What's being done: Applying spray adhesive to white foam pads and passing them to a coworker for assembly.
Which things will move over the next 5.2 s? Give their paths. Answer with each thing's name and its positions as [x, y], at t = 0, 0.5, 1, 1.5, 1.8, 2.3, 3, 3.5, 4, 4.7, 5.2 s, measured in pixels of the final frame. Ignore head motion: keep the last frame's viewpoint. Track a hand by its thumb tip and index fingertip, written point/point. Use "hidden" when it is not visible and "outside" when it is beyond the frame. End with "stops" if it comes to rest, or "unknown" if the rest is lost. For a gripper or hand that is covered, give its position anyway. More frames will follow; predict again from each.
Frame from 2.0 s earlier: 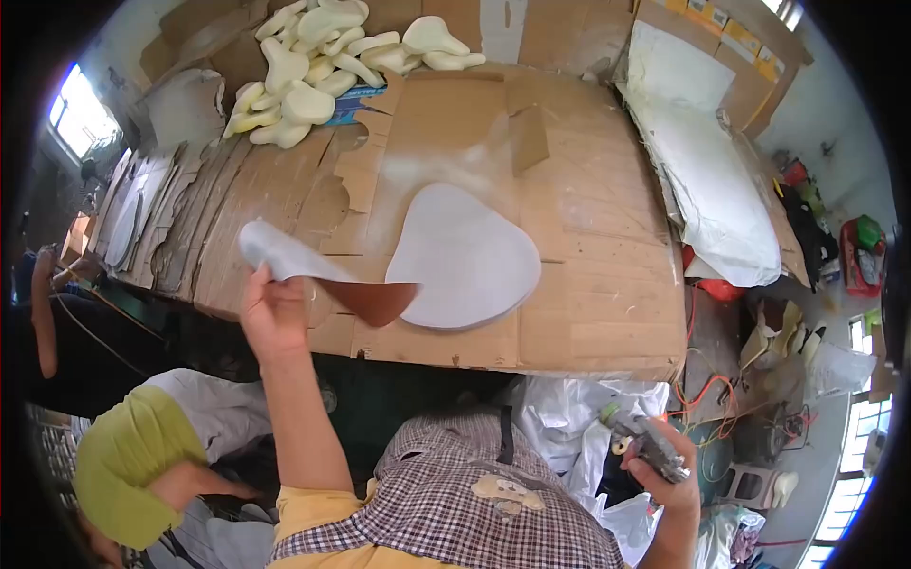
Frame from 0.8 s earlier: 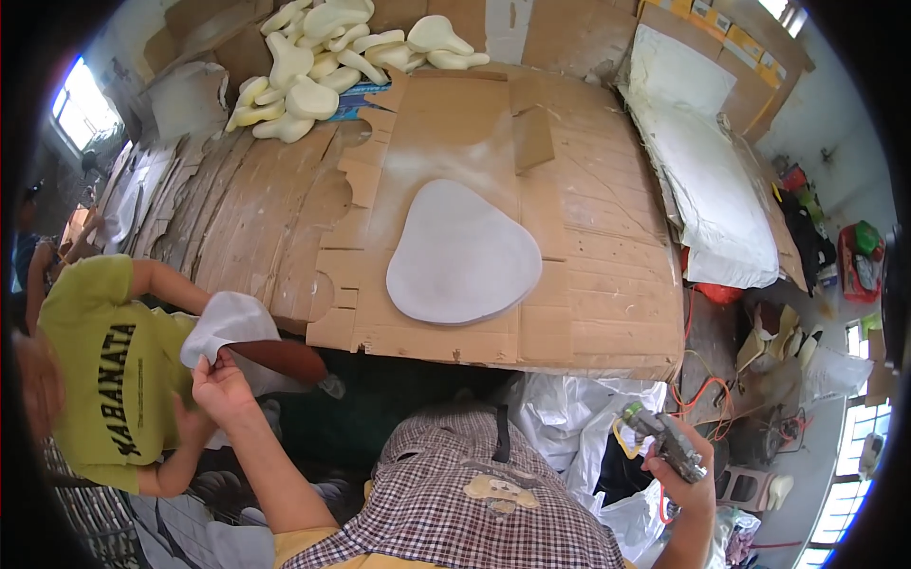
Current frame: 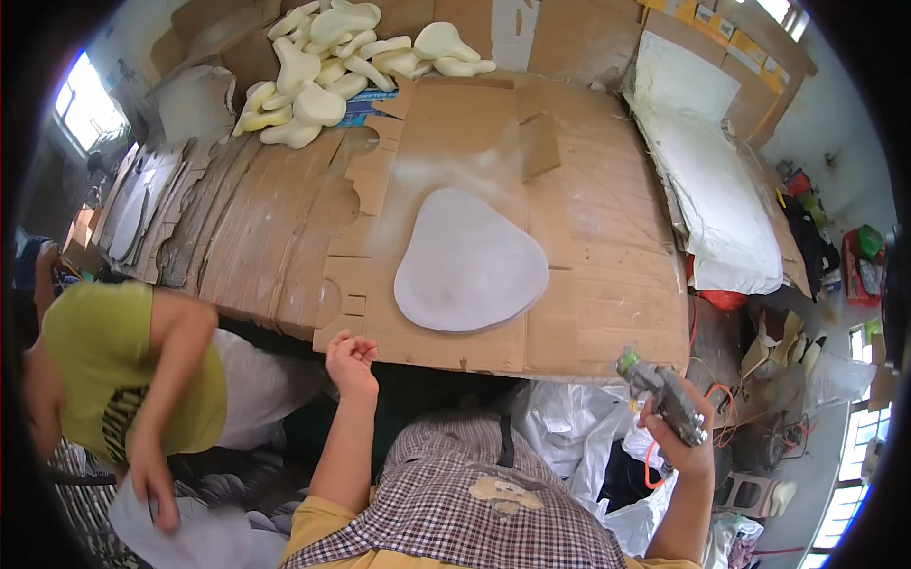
metal spray gun: [669, 395] [673, 431] [661, 462] [650, 455] [655, 424] [622, 359] [610, 372] [637, 428] [635, 452] [659, 446] [652, 391]
white saddle-shaped pad: [468, 262] [468, 262] [472, 261] [477, 261] [456, 259] [354, 310] [247, 365] [194, 508] hidden hidden hidden
left hand: [349, 339]/[344, 330] [405, 308]/[399, 295] [409, 310]/[398, 301] [409, 302]/[408, 305] [412, 301]/[394, 294] [400, 257]/[382, 223] [254, 383]/[236, 365] [327, 385]/[335, 385] [342, 368]/[347, 369] [347, 362]/[353, 367] [358, 360]/[360, 356]
right hand: [647, 422]/[655, 382] [652, 452]/[666, 414] [637, 481]/[643, 446] [632, 478]/[639, 442] [634, 444]/[645, 407] [622, 398]/[628, 365] [609, 393]/[603, 382] [619, 454]/[627, 412] [613, 478]/[619, 437] [641, 465]/[655, 428] [629, 418]/[641, 374]

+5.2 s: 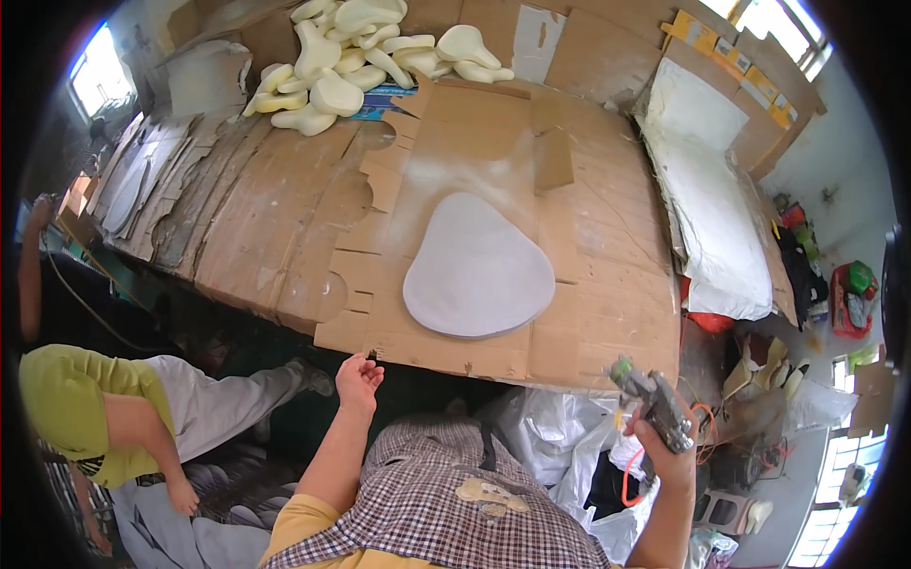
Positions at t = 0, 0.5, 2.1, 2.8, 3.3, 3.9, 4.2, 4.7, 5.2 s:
metal spray gun: [656, 404] [652, 395] [662, 438] [660, 462] [687, 434] [642, 422] [674, 408] [679, 413] [672, 393]
white saddle-shaped pad: [475, 267] [475, 267] [488, 260] [290, 254] [148, 480] hidden hidden hidden hidden
left hand: [359, 358]/[362, 354] [401, 326]/[400, 322] [429, 282]/[421, 262] [262, 299]/[255, 298] [295, 363]/[302, 365] [323, 354]/[334, 366] [325, 352]/[340, 363] [398, 311]/[396, 310] [411, 310]/[401, 300]
right hand: [634, 428]/[645, 388] [632, 420]/[639, 380] [644, 459]/[653, 424] [645, 483]/[651, 447] [665, 453]/[677, 420] [616, 447]/[628, 406] [654, 427]/[662, 397] [660, 438]/[668, 397] [651, 420]/[657, 384]

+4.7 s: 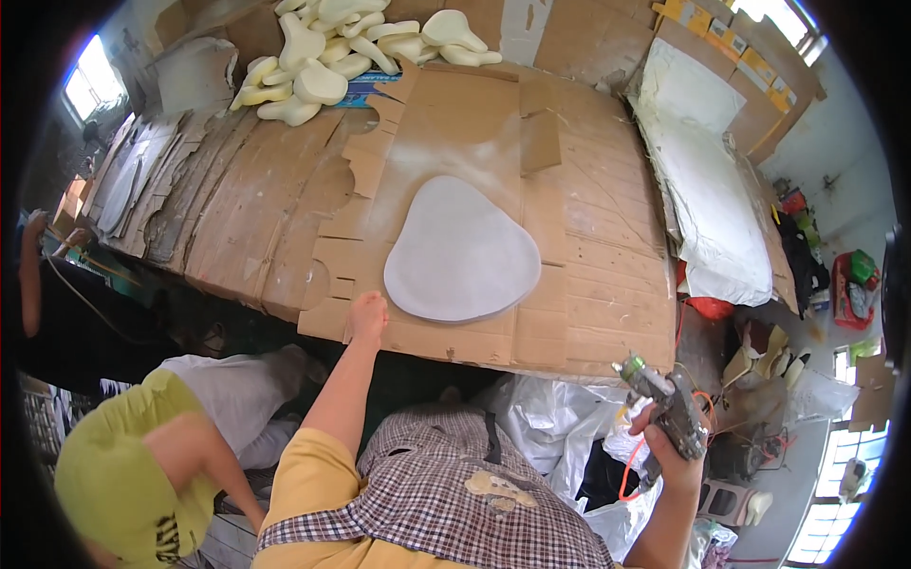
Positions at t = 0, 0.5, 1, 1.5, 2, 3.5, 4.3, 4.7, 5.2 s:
metal spray gun: [668, 404] [660, 382] [650, 431] [662, 438] [652, 434] [618, 457] [662, 422] [649, 459] [656, 426]
left hand: [383, 297]/[382, 296] [397, 296]/[387, 286] [396, 290]/[394, 286] [408, 291]/[400, 280] [416, 258]/[408, 236] [283, 335]/[291, 332] [308, 325]/[315, 328] [346, 313]/[350, 315] [395, 309]/[393, 300]
right hand: [646, 431]/[655, 386] [637, 411]/[644, 371] [632, 455]/[635, 423] [644, 456]/[653, 425] [631, 458]/[647, 412] [594, 482]/[605, 439] [642, 438]/[653, 407] [630, 481]/[640, 443] [637, 447]/[645, 409]

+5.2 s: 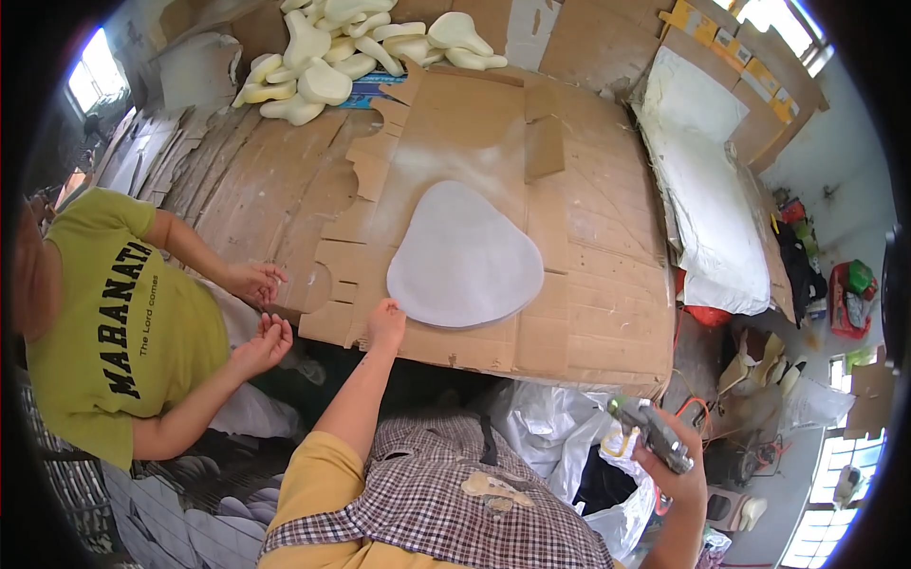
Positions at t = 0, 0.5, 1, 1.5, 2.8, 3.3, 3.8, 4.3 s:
metal spray gun: [656, 434] [665, 421] [649, 454] [638, 462] [634, 432] [640, 478] [631, 407] [665, 452]
white saddle-shaped pad: [463, 257] [463, 257] [473, 258] [471, 258] [197, 297] hidden hidden hidden
left hand: [399, 313]/[398, 304] [404, 303]/[394, 291] [408, 291]/[406, 293] [413, 295]/[408, 285] [304, 347]/[311, 343] [317, 337]/[325, 337] [312, 340]/[319, 339] [335, 328]/[342, 328]
right hand: [637, 454]/[645, 417] [644, 444]/[650, 409] [630, 478]/[639, 438] [620, 480]/[629, 444] [605, 454]/[623, 414] [619, 497]/[632, 461] [607, 428]/[623, 389] [642, 466]/[657, 434]

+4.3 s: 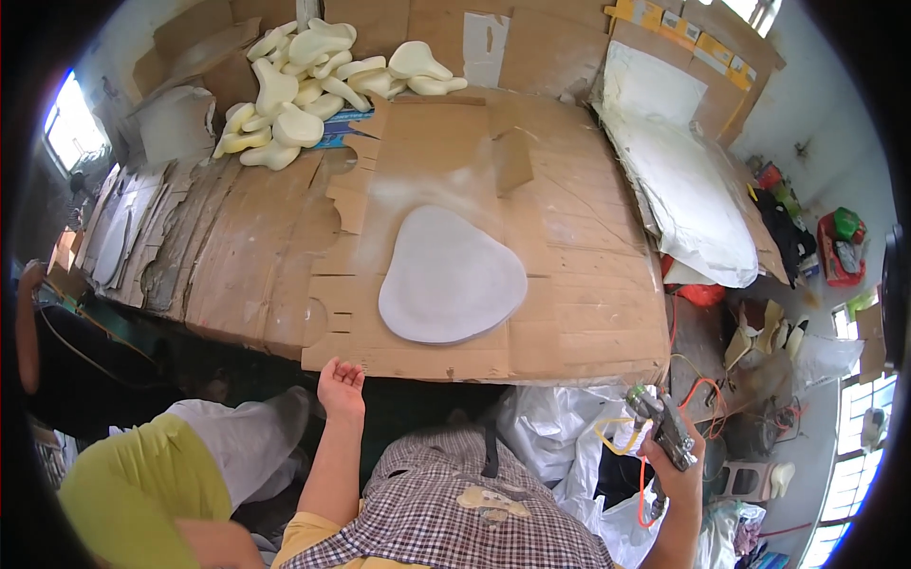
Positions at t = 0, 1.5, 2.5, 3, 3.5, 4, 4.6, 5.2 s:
metal spray gun: [666, 425] [655, 412] [596, 426] [583, 415] [593, 426] [647, 438] [631, 413] [621, 450]
white saddle-shaped pad: [450, 276] [450, 276] [436, 269] [348, 262] [207, 277] hidden hidden hidden
left hand: [330, 360]/[338, 359] [391, 326]/[383, 319] [379, 291]/[378, 285] [241, 223]/[252, 221] [229, 329]/[242, 322] [329, 364]/[328, 356] [340, 379]/[338, 369] [349, 375]/[347, 364]
right hand: [645, 443]/[655, 409] [637, 439]/[640, 399] [583, 444]/[590, 401] [573, 436]/[581, 392] [577, 439]/[590, 396] [629, 457]/[640, 420] [607, 437]/[621, 393] [605, 476]/[608, 432]

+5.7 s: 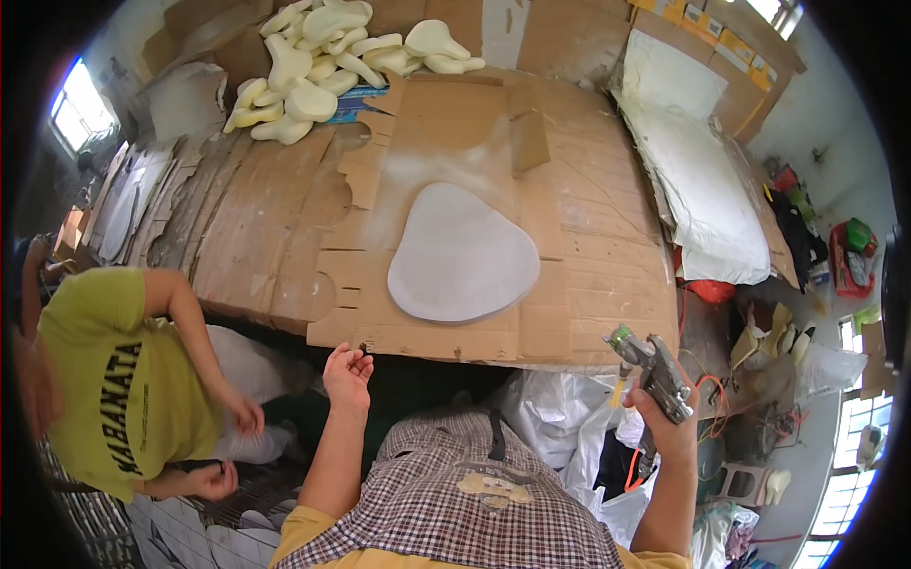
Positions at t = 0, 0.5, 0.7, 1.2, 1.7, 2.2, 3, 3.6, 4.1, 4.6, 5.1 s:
metal spray gun: [655, 373] [653, 433] [643, 390] [659, 355] [644, 409] [667, 393] [655, 417] [642, 435] [675, 425] [642, 374] [674, 414]
white saddle-shaped pad: [461, 255] [461, 255] [461, 255] [461, 255] [463, 254] [461, 252] [451, 218] [253, 235] [184, 499] hidden hidden
left hand: [349, 353]/[346, 344] [366, 321]/[363, 313] [378, 313]/[376, 306] [396, 305]/[389, 295] [398, 300]/[391, 291] [400, 294]/[396, 285] [391, 239]/[383, 218] [257, 293]/[248, 277] [307, 338]/[318, 338] [308, 330]/[326, 352] [324, 333]/[344, 354]
right hand: [635, 393]/[646, 350] [634, 460]/[639, 417] [620, 421]/[623, 375] [640, 382]/[643, 343] [631, 433]/[629, 393] [650, 413]/[656, 380] [638, 439]/[647, 398] [624, 461]/[627, 419] [656, 447]/[664, 411] [618, 398]/[627, 355] [654, 430]/[663, 396]

